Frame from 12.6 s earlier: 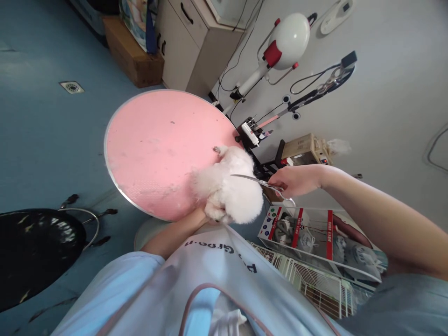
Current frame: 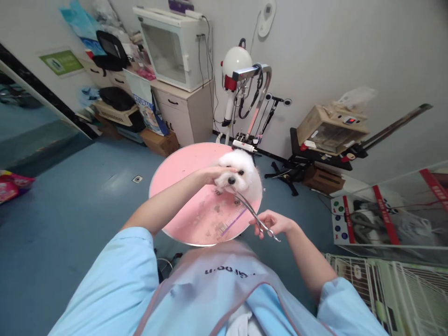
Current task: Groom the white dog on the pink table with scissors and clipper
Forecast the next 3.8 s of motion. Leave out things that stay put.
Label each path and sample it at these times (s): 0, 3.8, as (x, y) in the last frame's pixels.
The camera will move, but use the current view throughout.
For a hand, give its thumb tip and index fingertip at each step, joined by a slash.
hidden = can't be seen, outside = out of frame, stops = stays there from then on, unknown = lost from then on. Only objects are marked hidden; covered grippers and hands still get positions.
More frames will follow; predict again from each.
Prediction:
curved metal grooming scissors: (256, 217) (276, 180)
left hand: (236, 171)/(237, 174) (244, 189)/(245, 200)
right hand: (271, 237)/(250, 224) (295, 185)/(286, 181)

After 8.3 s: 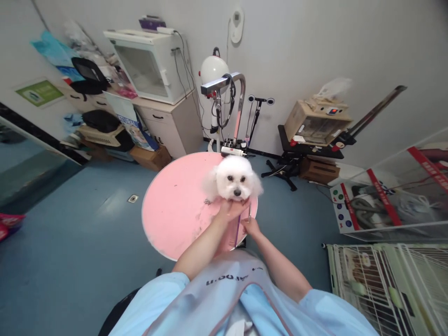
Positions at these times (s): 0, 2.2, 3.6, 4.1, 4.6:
curved metal grooming scissors: (249, 215) (229, 213) (233, 212) (254, 230) (250, 214)
right hand: (241, 221)/(244, 225) (242, 229)/(232, 228) (239, 228)/(232, 221) (248, 238)/(253, 244) (248, 228)/(247, 220)

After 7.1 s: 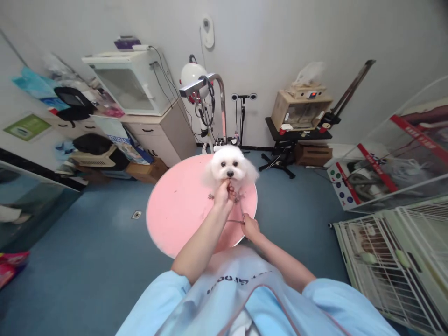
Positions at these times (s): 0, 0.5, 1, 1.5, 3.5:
curved metal grooming scissors: (238, 222) (246, 198) (245, 208) (239, 182) hidden
left hand: (230, 178)/(228, 182) (213, 169)/(209, 173) (215, 173)/(211, 177) (216, 175)/(211, 179) (222, 169)/(215, 175)
right hand: (239, 221)/(238, 219) (250, 184)/(248, 187) (249, 194)/(248, 195) (246, 180)/(245, 180) unknown

